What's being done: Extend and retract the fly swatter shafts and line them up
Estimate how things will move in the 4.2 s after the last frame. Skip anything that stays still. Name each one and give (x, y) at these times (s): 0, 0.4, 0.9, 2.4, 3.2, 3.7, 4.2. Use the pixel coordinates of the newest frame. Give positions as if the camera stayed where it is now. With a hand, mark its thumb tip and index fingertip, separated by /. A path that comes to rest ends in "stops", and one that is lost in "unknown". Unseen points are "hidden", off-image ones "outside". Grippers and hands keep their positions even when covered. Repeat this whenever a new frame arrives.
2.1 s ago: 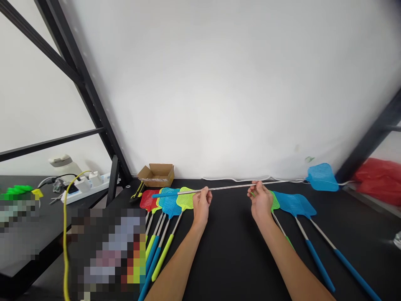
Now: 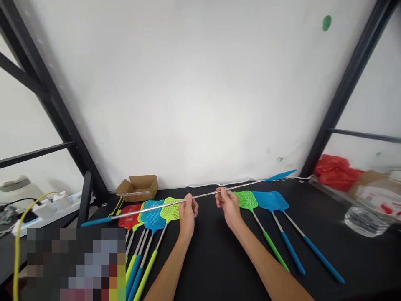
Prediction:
blue telescopic fly swatter: (194, 197) (184, 198) (173, 201) (156, 214) (151, 233) (168, 218) (203, 199)
left hand: (188, 194)/(191, 204) (179, 194)/(180, 203) (184, 196)/(184, 206) (194, 195)/(196, 206) (206, 197)/(211, 208) (198, 194)/(203, 205) (192, 195)/(195, 208)
right hand: (223, 187)/(219, 189) (232, 184)/(227, 186) (219, 190)/(214, 191) (231, 185)/(230, 188) (223, 189)/(219, 193) (239, 183)/(235, 187) (234, 185)/(228, 190)

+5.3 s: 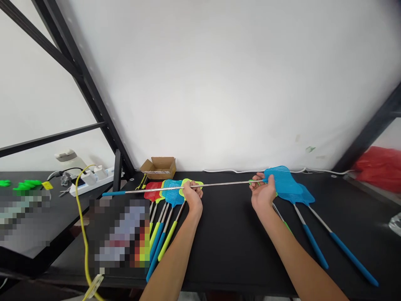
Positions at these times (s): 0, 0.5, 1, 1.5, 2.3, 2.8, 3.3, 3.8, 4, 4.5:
blue telescopic fly swatter: (204, 186) (202, 187) (200, 187) (201, 187) (193, 190) (192, 193) (189, 208) (186, 203) (204, 187) (212, 187)
left hand: (191, 181)/(192, 189) (193, 181)/(195, 190) (195, 181)/(197, 191) (198, 180)/(201, 193) (204, 180)/(207, 196) (206, 181)/(209, 198) (215, 188)/(220, 204) (218, 184)/(219, 202) (204, 178)/(206, 193) (199, 181)/(201, 194)
right hand: (272, 176)/(259, 175) (273, 173)/(259, 175) (273, 173)/(259, 175) (271, 173)/(257, 176) (262, 175)/(248, 177) (256, 176)/(242, 180) (240, 181)/(226, 187) (240, 177)/(230, 184) (260, 175)/(246, 177) (269, 174)/(256, 180)

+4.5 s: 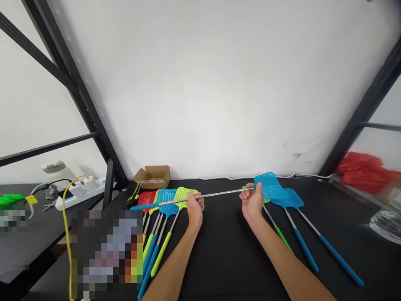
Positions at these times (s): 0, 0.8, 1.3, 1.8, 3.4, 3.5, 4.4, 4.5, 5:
blue telescopic fly swatter: (207, 196) (204, 198) (204, 198) (203, 205) (234, 196) (233, 196) (255, 201) (257, 202) (253, 219)
right hand: (260, 181)/(248, 187) (257, 182)/(245, 189) (255, 183)/(243, 190) (240, 186)/(228, 193) (252, 182)/(243, 191) (247, 182)/(239, 192) unknown

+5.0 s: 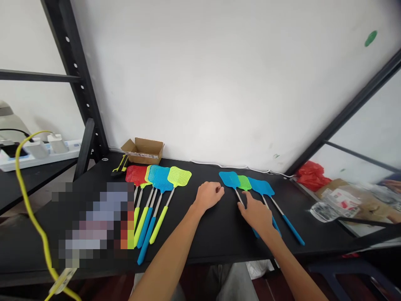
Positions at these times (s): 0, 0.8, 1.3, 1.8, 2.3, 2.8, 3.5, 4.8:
blue telescopic fly swatter: (241, 201) (249, 201) stops
neon yellow telescopic fly swatter: (168, 202) (168, 202) (168, 202) (167, 203) (183, 198) (190, 193) (200, 184) (215, 176)
left hand: (222, 188)/(219, 196) (222, 188)/(219, 196) (221, 188)/(218, 196) (199, 178)/(197, 175) (205, 186)/(204, 179) (207, 173)/(206, 172) (215, 173)/(213, 168) (215, 178)/(213, 177)
right hand: (242, 201)/(245, 193) (250, 206)/(252, 199) (251, 206)/(251, 199) (219, 192)/(218, 185) (211, 180)/(208, 175) (214, 176)/(215, 169) (213, 176)/(210, 172) (225, 169)/(220, 172)

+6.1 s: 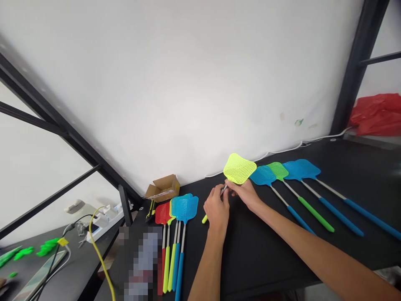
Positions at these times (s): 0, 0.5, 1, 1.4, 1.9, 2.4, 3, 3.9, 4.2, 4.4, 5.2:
neon yellow telescopic fly swatter: (225, 187) (231, 183) (234, 178) (237, 175) (236, 178) (242, 174) (249, 174) (263, 175) (260, 177) (261, 178) (261, 172)
left hand: (226, 190)/(225, 187) (228, 189)/(233, 191) (220, 189)/(222, 185) (220, 190)/(221, 186) (226, 189)/(227, 190) (227, 188)/(227, 188) (223, 191)/(224, 192) (230, 192)/(231, 192) (230, 192)/(231, 192) (228, 191)/(228, 191) (218, 188)/(218, 186)
right hand: (227, 181)/(226, 182) (231, 178)/(232, 178) (243, 167)/(246, 169) (246, 164)/(245, 168) (229, 178)/(227, 185) (241, 167)/(238, 175) (260, 162)/(255, 170) (229, 181)/(238, 195) (230, 179)/(239, 194) (231, 178)/(239, 193) (246, 164)/(253, 177)

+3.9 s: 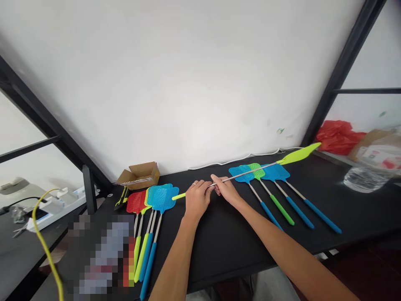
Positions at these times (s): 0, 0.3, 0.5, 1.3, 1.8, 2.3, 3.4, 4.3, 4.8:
neon yellow telescopic fly swatter: (244, 173) (241, 174) (242, 176) (243, 170) (254, 174) (249, 174) (248, 171) (208, 178) (206, 178)
left hand: (212, 186)/(213, 186) (212, 186)/(212, 186) (210, 184)/(210, 185) (201, 181)/(201, 179) (194, 179)/(195, 174) (181, 177)/(190, 179) (156, 178)/(165, 182) (179, 176)/(179, 188) (174, 177)/(174, 189)
right hand: (213, 175)/(218, 190) (214, 173)/(220, 189) (215, 172)/(220, 187) (231, 161)/(235, 173) (238, 162)/(238, 175) (230, 164)/(233, 178) (242, 159)/(244, 175) (231, 161)/(231, 178) (226, 164)/(225, 179)

